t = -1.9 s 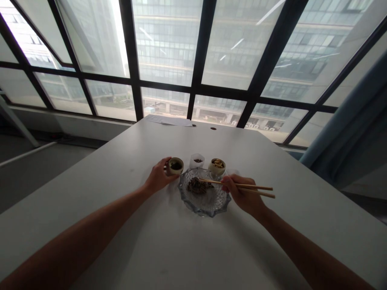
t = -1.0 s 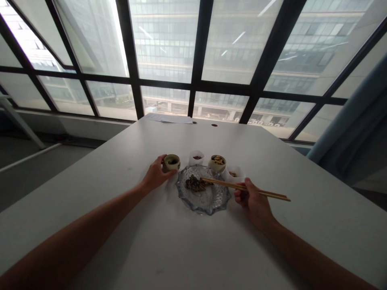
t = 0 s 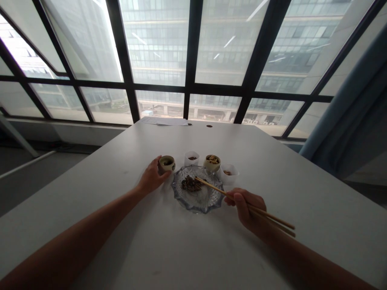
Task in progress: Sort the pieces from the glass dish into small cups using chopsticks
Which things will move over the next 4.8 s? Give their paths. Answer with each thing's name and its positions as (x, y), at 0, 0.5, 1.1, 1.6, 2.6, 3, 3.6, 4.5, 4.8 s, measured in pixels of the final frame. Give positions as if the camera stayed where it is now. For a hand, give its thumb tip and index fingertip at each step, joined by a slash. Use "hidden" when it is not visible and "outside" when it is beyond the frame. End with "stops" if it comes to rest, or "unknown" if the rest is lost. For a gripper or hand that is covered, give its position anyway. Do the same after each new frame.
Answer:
pair of wooden chopsticks: (246, 205) (243, 192) (252, 182) (274, 172) (244, 190) (254, 180) (237, 186) (241, 187) (242, 187)
translucent white cup with dark red pieces: (192, 160) (192, 160) (194, 152) (210, 154) (192, 158) (190, 161) stops
left hand: (169, 171)/(162, 156) (168, 167)/(166, 151) (193, 158)/(194, 139) (210, 161)/(210, 138) (195, 160)/(190, 145) (174, 164)/(171, 153) (171, 169)/(164, 155) stops
right hand: (234, 193)/(224, 197) (239, 182)/(228, 188) (253, 171)/(238, 176) (271, 159)/(252, 163) (230, 184)/(241, 198) (243, 168)/(236, 182) (239, 171)/(233, 184) (244, 173)/(236, 183) (245, 174)/(236, 183)

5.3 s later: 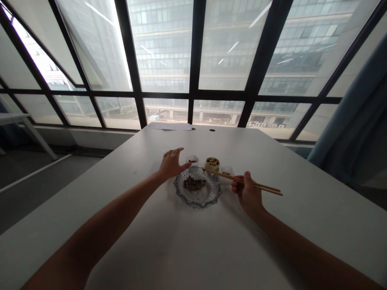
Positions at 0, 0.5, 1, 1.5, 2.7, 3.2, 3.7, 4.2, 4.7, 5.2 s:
pair of wooden chopsticks: (242, 181) (251, 173) (236, 158) (227, 171) (232, 165) (235, 157) (192, 167) (196, 172) (200, 168) (218, 174)
left hand: (189, 163)/(183, 149) (196, 164)/(194, 147) (196, 165)/(194, 148) (191, 162)/(187, 152) (175, 172)/(166, 160) stops
right hand: (246, 170)/(236, 179) (252, 162)/(240, 169) (233, 147)/(226, 158) (213, 169)/(222, 180) (219, 159)/(221, 170) (232, 146)/(226, 158) (182, 164)/(184, 170) (185, 171)/(185, 175) (189, 164)/(191, 173) (207, 166)/(209, 178)

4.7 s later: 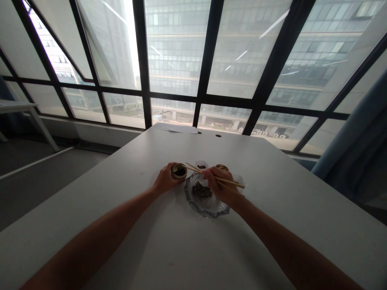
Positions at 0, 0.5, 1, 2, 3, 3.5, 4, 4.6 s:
pair of wooden chopsticks: (215, 176) (233, 184) (237, 186) (244, 189) (227, 182) (225, 180) (230, 187) (240, 188)
right hand: (205, 171)/(205, 180) (222, 175)/(221, 186) (227, 176)/(225, 187) (249, 179)/(240, 186) (223, 173)/(215, 180) (218, 170)/(214, 180) (220, 181)/(220, 193) (241, 175)/(238, 185)

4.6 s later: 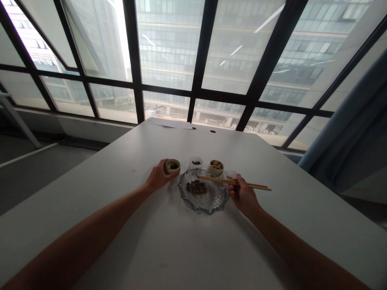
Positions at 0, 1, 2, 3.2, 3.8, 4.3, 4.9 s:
pair of wooden chopsticks: (234, 183) (242, 188) (245, 182) (241, 187) (241, 186) (237, 187) (236, 187)
translucent white cup with dark red pieces: (196, 164) (198, 163) (206, 162) (197, 163) stops
left hand: (178, 172)/(171, 161) (200, 164)/(195, 152) (208, 168)/(208, 151) (177, 171)/(170, 158) (177, 172)/(168, 157) (177, 174)/(171, 160) (178, 173)/(171, 160)
right hand: (235, 170)/(232, 181) (245, 178)/(232, 185) (243, 174)/(233, 176) (240, 176)/(228, 185) (240, 174)/(230, 184) (236, 175)/(231, 184) (237, 175)/(231, 184)

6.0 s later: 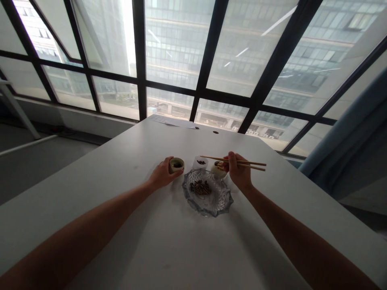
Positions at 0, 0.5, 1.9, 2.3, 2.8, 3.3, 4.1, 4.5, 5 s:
pair of wooden chopsticks: (233, 161) (249, 179) (235, 184) (242, 180) (236, 182) (249, 189) (250, 218) (252, 203) (212, 178)
right hand: (229, 151)/(223, 160) (235, 168)/(232, 177) (219, 179)/(228, 190) (224, 175)/(229, 185) (218, 178)/(226, 190) (243, 179)/(240, 187) (236, 209)/(233, 212) (242, 191)/(238, 196) (197, 174)/(198, 178)

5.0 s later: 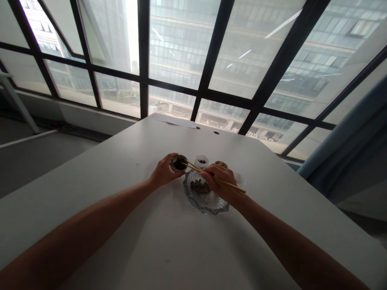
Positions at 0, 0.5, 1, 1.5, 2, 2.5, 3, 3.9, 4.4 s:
pair of wooden chopsticks: (213, 176) (244, 190) (240, 187) (241, 186) (240, 193) (246, 207) (247, 202) (244, 177) (257, 179)
left hand: (184, 171)/(178, 155) (184, 171)/(178, 158) (184, 171)/(178, 158) (185, 171)/(178, 158) (184, 171)/(177, 157) (183, 170)/(176, 157) (181, 167)/(173, 153) (206, 165)/(208, 147) (206, 165)/(202, 149)
right hand: (198, 172)/(199, 176) (228, 181)/(231, 193) (224, 179)/(227, 191) (224, 177)/(227, 189) (237, 183)/(235, 191) (236, 194)/(232, 201) (241, 189)/(234, 197) (236, 167)/(231, 173) (248, 166)/(242, 180)

